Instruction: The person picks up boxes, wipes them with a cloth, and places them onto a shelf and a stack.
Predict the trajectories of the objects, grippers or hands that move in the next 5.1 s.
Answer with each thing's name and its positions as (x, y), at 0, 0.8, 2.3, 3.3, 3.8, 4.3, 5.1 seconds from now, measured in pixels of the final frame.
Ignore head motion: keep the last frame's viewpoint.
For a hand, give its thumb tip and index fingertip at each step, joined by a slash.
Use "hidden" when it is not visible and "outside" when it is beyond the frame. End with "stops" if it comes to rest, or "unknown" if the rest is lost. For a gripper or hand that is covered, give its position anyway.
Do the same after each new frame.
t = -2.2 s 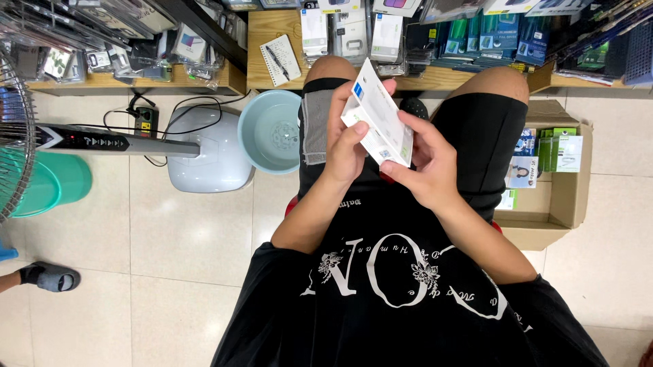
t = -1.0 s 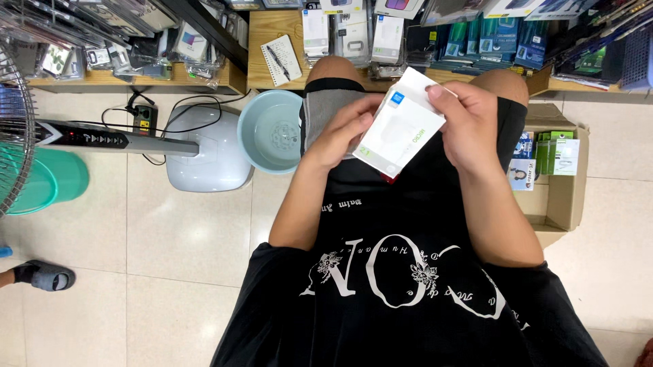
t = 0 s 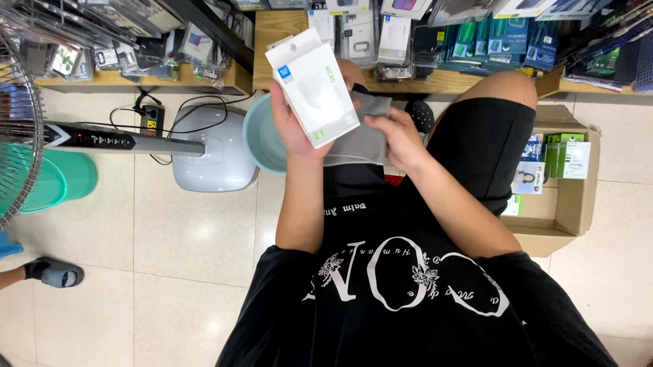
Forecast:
white charger box with blue logo: (314, 90) (403, 112) (416, 123) (426, 136) (428, 134) (420, 149) (422, 173)
grey cloth: (362, 133) (424, 142) (450, 144) (485, 127) (522, 123) (525, 127) (491, 132)
left hand: (268, 84)/(321, 54) (380, 101)/(419, 105) (407, 157)/(424, 91) (411, 156)/(439, 99) (410, 143)/(434, 102) (395, 143)/(422, 139) (416, 136)/(420, 171)
right hand: (368, 122)/(367, 116) (378, 181)/(391, 140) (430, 165)/(426, 145) (457, 130)/(453, 120) (494, 125)/(479, 119) (481, 135)/(474, 128) (455, 139)/(449, 135)

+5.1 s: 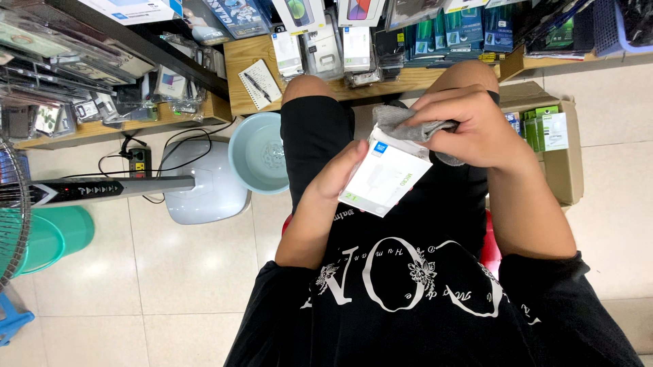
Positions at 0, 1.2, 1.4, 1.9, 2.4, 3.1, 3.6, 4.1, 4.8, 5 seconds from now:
white charger box with blue logo: (386, 173) (392, 169) (390, 164) (387, 155) (363, 130) (361, 122) (351, 127) (363, 113) (350, 118) (379, 141)
grey cloth: (416, 128) (404, 120) (408, 116) (416, 106) (436, 115) (369, 162) (437, 166) (378, 133) (430, 167) (460, 147)
left hand: (373, 140)/(383, 172) (377, 134)/(376, 157) (369, 138)/(388, 160) (360, 135)/(405, 146) (328, 117)/(381, 110) (325, 109)/(371, 102) (322, 115)/(370, 109) (351, 135)/(380, 123) (323, 114)/(347, 99) (358, 135)/(375, 112)
right hand: (413, 136)/(406, 133) (414, 135)/(398, 98) (409, 126)/(405, 93) (416, 119)/(424, 84) (456, 130)/(460, 94) (357, 203)/(335, 186) (448, 178)/(434, 147) (353, 177)/(331, 161) (457, 147)/(440, 135) (499, 136)/(488, 114)

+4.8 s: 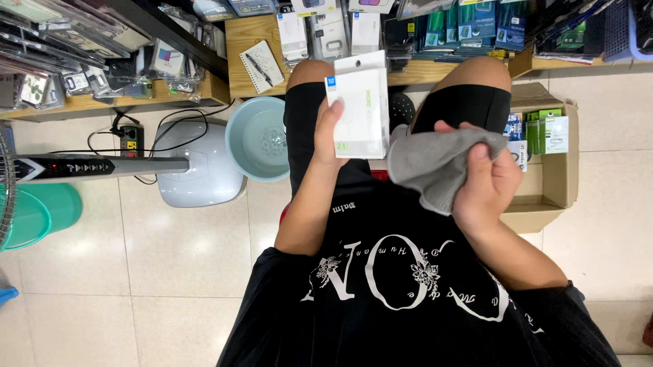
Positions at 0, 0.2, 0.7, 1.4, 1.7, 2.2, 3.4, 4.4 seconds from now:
white charger box with blue logo: (358, 107) (386, 133) (406, 133) (376, 108) (385, 116) (390, 128) (361, 108) (377, 140)
grey cloth: (439, 163) (473, 145) (454, 124) (406, 157) (432, 148) (424, 99) (399, 162) (398, 98)
left hand: (331, 101)/(356, 87) (365, 126)/(384, 102) (397, 129)/(398, 110) (369, 105)/(365, 92) (378, 113)/(371, 100) (389, 124)/(389, 105) (364, 108)/(337, 64) (366, 118)/(391, 95)
right hand: (469, 144)/(451, 131) (516, 136)/(504, 112) (472, 123)/(475, 102) (407, 169)/(404, 151) (450, 142)/(445, 124) (418, 134)/(422, 106) (415, 159)/(410, 147) (379, 149)/(375, 130)

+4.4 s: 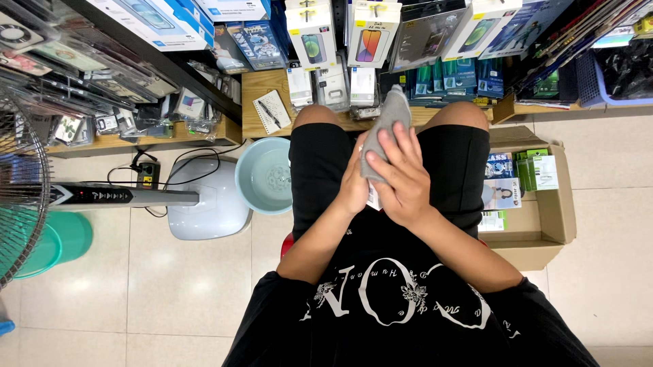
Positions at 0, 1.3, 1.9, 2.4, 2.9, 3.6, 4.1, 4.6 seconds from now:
white charger box with blue logo: (371, 168) (369, 138) (359, 146) (361, 150) (353, 145) (360, 155) (339, 131) (363, 147)
grey cloth: (386, 131) (379, 156) (413, 158) (392, 140) (390, 174) (407, 144) (379, 179) (428, 129)
left hand: (361, 148)/(382, 130) (342, 143)/(360, 126) (329, 125)/(361, 116) (336, 132)/(350, 136) (320, 123)/(362, 107) (331, 130)/(363, 124) (310, 119)/(338, 103) (336, 134)/(349, 114)
right hand: (372, 174)/(367, 157) (359, 198)/(350, 174) (431, 151)/(422, 133) (387, 157)/(387, 129) (385, 180)/(386, 152) (417, 151)/(418, 123) (389, 175)/(384, 160) (432, 143)/(430, 118)

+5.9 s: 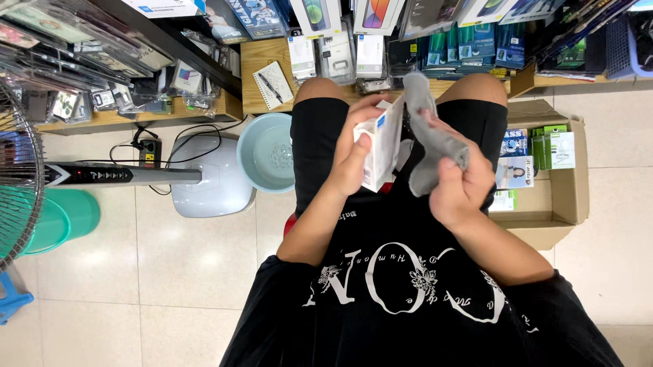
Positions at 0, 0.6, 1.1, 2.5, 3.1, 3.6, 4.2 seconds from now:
white charger box with blue logo: (380, 145) (353, 113) (353, 123) (342, 125) (353, 121) (376, 109) (379, 119)
grey cloth: (431, 138) (367, 152) (391, 135) (385, 141) (388, 151) (398, 169) (447, 116)
left hand: (358, 134)/(378, 112) (332, 106)/(350, 91) (328, 110)/(352, 107) (315, 111)/(337, 102) (354, 110)/(321, 101) (336, 118)/(346, 90) (349, 110)/(376, 100)
right hand: (448, 149)/(435, 135) (361, 190)/(350, 173) (401, 152)/(390, 143) (384, 155)/(372, 139) (393, 142)/(390, 123) (407, 136)/(410, 117) (455, 118)/(445, 98)

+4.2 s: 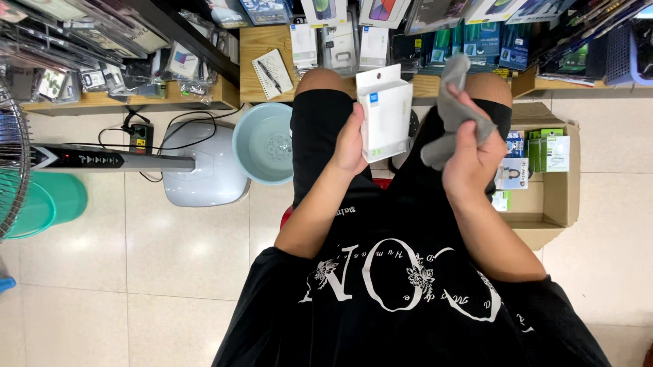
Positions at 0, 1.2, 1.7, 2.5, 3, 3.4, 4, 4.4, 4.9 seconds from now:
white charger box with blue logo: (385, 114) (314, 50) (311, 69) (346, 33) hidden hidden hidden hidden hidden
grey cloth: (456, 114) (454, 104) (443, 71) (438, 74) (415, 62) (410, 78) (427, 58) (427, 58) (424, 63)
white charger box with blue logo: (304, 45) (304, 45) (304, 45) (304, 45) (304, 45) (304, 45) (304, 45) (305, 39) (287, 55)
left hand: (354, 104)/(382, 94) (292, 38)/(312, 33) (306, 56)/(306, 59) (364, 32)/(355, 44) (406, 42)/(403, 45) (402, 65)/(396, 53) (306, 59)/(292, 57) (314, 51)/(299, 57) (287, 76)/(285, 64)
right hand: (465, 117)/(455, 96) (495, 69)/(473, 68) (485, 35)/(465, 34) (481, 43)/(460, 48) (449, 50)/(438, 75) (424, 73)/(422, 61) (434, 47)/(438, 43) (430, 46)/(434, 43) (427, 47)/(430, 46)

